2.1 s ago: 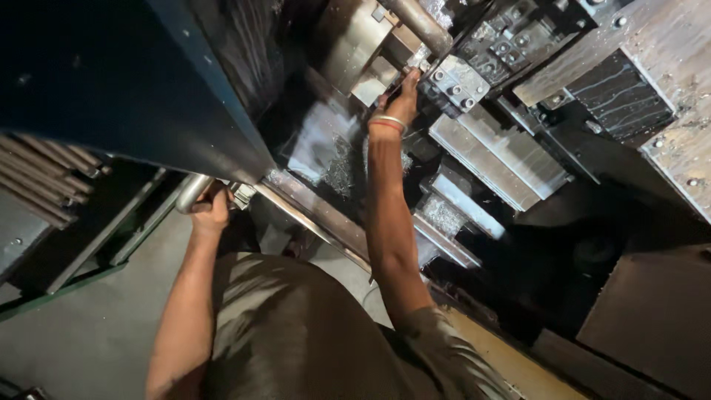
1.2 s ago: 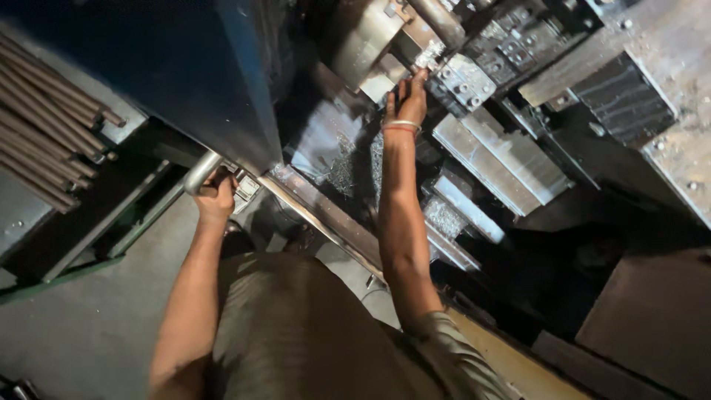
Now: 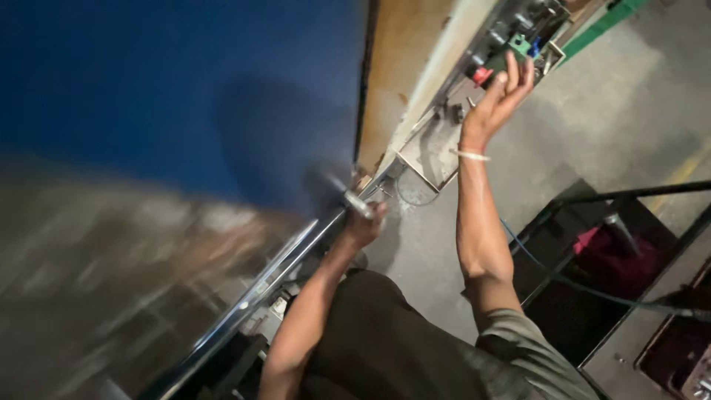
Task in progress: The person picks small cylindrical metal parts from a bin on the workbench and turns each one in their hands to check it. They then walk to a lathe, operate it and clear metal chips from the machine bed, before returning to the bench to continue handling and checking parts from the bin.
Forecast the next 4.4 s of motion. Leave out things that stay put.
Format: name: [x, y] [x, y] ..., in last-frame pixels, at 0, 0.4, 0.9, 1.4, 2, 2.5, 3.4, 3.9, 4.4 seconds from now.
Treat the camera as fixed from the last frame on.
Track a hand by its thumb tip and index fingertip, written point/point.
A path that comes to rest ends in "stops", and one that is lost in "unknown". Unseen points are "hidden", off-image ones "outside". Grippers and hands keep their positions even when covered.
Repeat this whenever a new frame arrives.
blue sliding lathe door: [167, 178] [204, 117] [339, 204] hidden hidden hidden hidden hidden hidden
left hand: [385, 205]/[381, 208] [402, 170]/[402, 169] [399, 173]/[395, 171] outside outside outside outside unknown
right hand: [498, 75]/[522, 57] [476, 198]/[474, 193] outside outside outside outside outside outside outside

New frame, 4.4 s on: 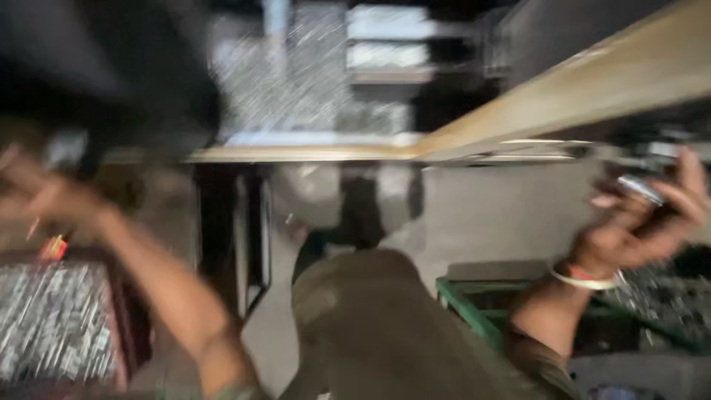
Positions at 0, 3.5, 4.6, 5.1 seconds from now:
black sliding lathe door: [94, 78] [34, 156] [41, 183] [57, 168]
small cylindrical metal part: [641, 190] hidden hidden [163, 187]
left hand: [20, 142]/[1, 139] [34, 244]/[18, 219] [59, 246]/[18, 233] [54, 229]/[21, 236]

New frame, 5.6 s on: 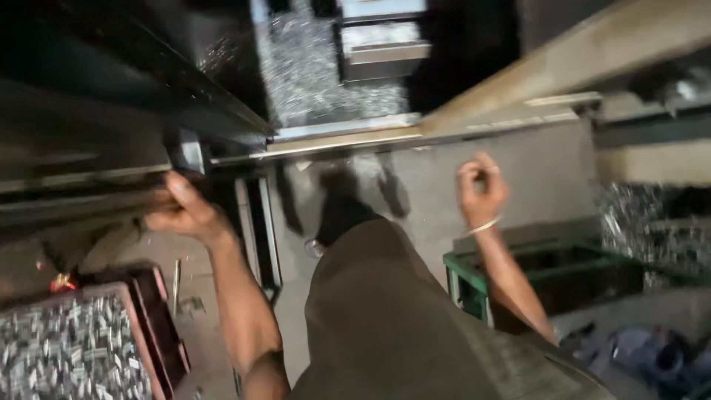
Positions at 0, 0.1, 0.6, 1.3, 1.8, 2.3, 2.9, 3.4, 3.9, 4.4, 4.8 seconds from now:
black sliding lathe door: [94, 100] [133, 79] [257, 48] [239, 17] stops
brown cloth rag: [83, 250] [83, 250] [83, 250] [83, 250] [83, 250] [69, 228] [5, 262] [81, 236] [34, 279] [5, 255] [19, 248]
small cylindrical metal part: [165, 196] [165, 196] [165, 196] [165, 196] [165, 196] [165, 196] [165, 196] [165, 196] [165, 196] [165, 196] [182, 177]
left hand: [173, 177]/[183, 196] [235, 170]/[238, 169] [457, 162]/[437, 146] [399, 198]/[393, 169] [265, 294]/[260, 293] [240, 265]/[236, 264] [93, 239]/[35, 265] [62, 223]/[76, 221] [56, 249]/[62, 239] [1, 222]/outside [194, 176]/[186, 171]
right hand: [470, 167]/[477, 156] [533, 156]/[577, 147] [665, 110]/outside [373, 215]/[378, 212] [250, 200]/[244, 193] [97, 221]/[54, 218] [72, 257]/[50, 233] [68, 195]/[89, 207] [73, 283]/[28, 272] [101, 185]/[96, 186] [193, 175]/[191, 173]

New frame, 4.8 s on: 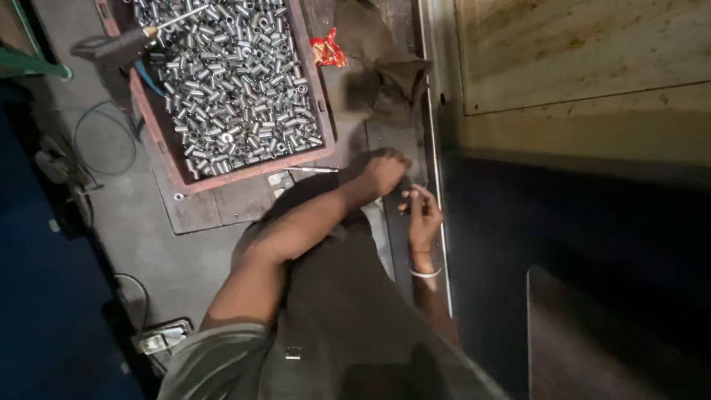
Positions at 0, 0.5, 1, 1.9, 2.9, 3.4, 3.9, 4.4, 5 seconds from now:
thin steel plug gauge: [311, 169] [314, 168] [317, 167] [234, 221] [257, 216] [249, 224] [297, 213] [305, 200] [308, 196]
small cylindrical metal part: [404, 166] [338, 200] [206, 238] [217, 215] [223, 205] [197, 197] hidden hidden hidden
small cylindrical metal part: [179, 197] [179, 197] [179, 197] [179, 197] [179, 197] [179, 197] [179, 197] [186, 173] [140, 179]
left hand: [403, 172]/[407, 164] [333, 212]/[345, 198] [203, 232]/[198, 228] [221, 217]/[223, 209] [221, 203]/[224, 195] [187, 198]/[192, 188] [209, 209]/[185, 200] [190, 174]/[188, 185] [154, 175]/[152, 183]
right hand: [415, 193]/[414, 185] [402, 202]/[398, 196] [344, 178]/[343, 169] [277, 234]/[239, 213] [274, 219]/[270, 207] [266, 233]/[257, 225] [317, 173]/[299, 179] [319, 171]/[307, 175] [315, 172]/[305, 177]

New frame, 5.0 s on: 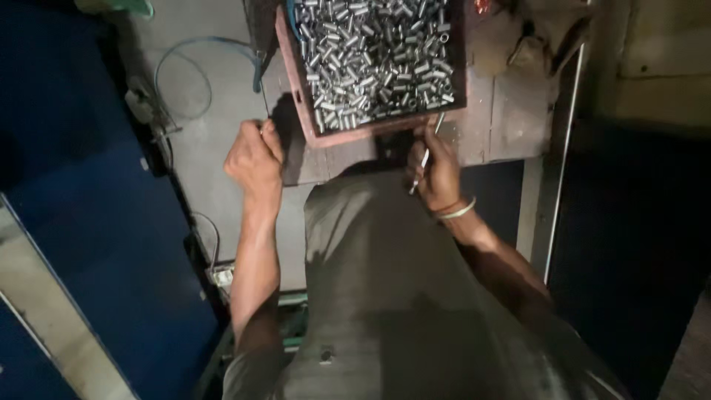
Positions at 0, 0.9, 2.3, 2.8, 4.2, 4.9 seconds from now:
thin steel plug gauge: [427, 156] [360, 175] [387, 191] [386, 184] [416, 147] hidden
flat metal snap gauge: [394, 145] [394, 145] [394, 145] [394, 145] [394, 145] [384, 176]
small cylindrical metal part: [262, 126] [321, 158] [321, 150] [340, 152] [378, 233] [372, 180]
left hand: [275, 123]/[271, 131] [307, 142]/[323, 152] [302, 128]/[323, 152] [319, 129]/[343, 153] [373, 242]/[382, 230] [369, 188]/[365, 149]
right hand: [431, 130]/[419, 135] [357, 183]/[347, 163] [375, 200]/[381, 188] [376, 188]/[380, 181] [412, 159]/[409, 141] [397, 191]/[398, 169]

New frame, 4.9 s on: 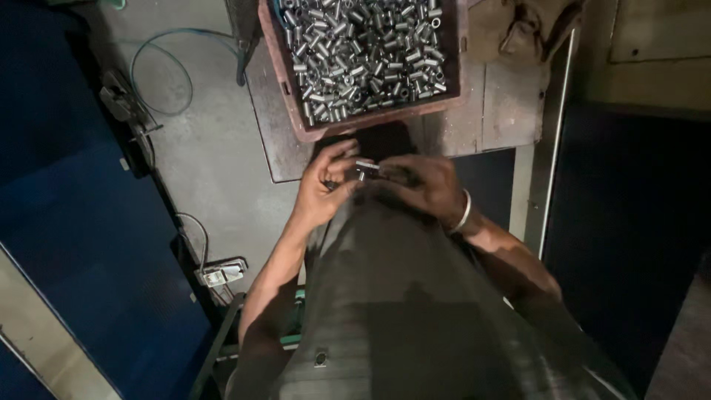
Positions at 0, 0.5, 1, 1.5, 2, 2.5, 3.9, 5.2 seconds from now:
flat metal snap gauge: [372, 169] [396, 155] [391, 161] [388, 162] [391, 162] [382, 167] [381, 154] [370, 156]
small cylindrical metal part: [360, 173] [348, 123] [342, 149] [360, 164] [364, 159] [376, 163] [312, 137] [389, 139]
left hand: [357, 182]/[352, 142] [348, 138]/[323, 89] [347, 156]/[353, 134] [362, 179]/[356, 140] [364, 175]/[365, 132] [376, 180]/[376, 142] [323, 144]/[313, 119] [350, 172]/[346, 161]
right hand: [385, 184]/[386, 161] [406, 168]/[416, 148] [395, 176]/[405, 155] [394, 173]/[402, 155] [399, 169]/[401, 157] [399, 178]/[396, 159] [386, 161]/[383, 146] [400, 142]/[397, 135]

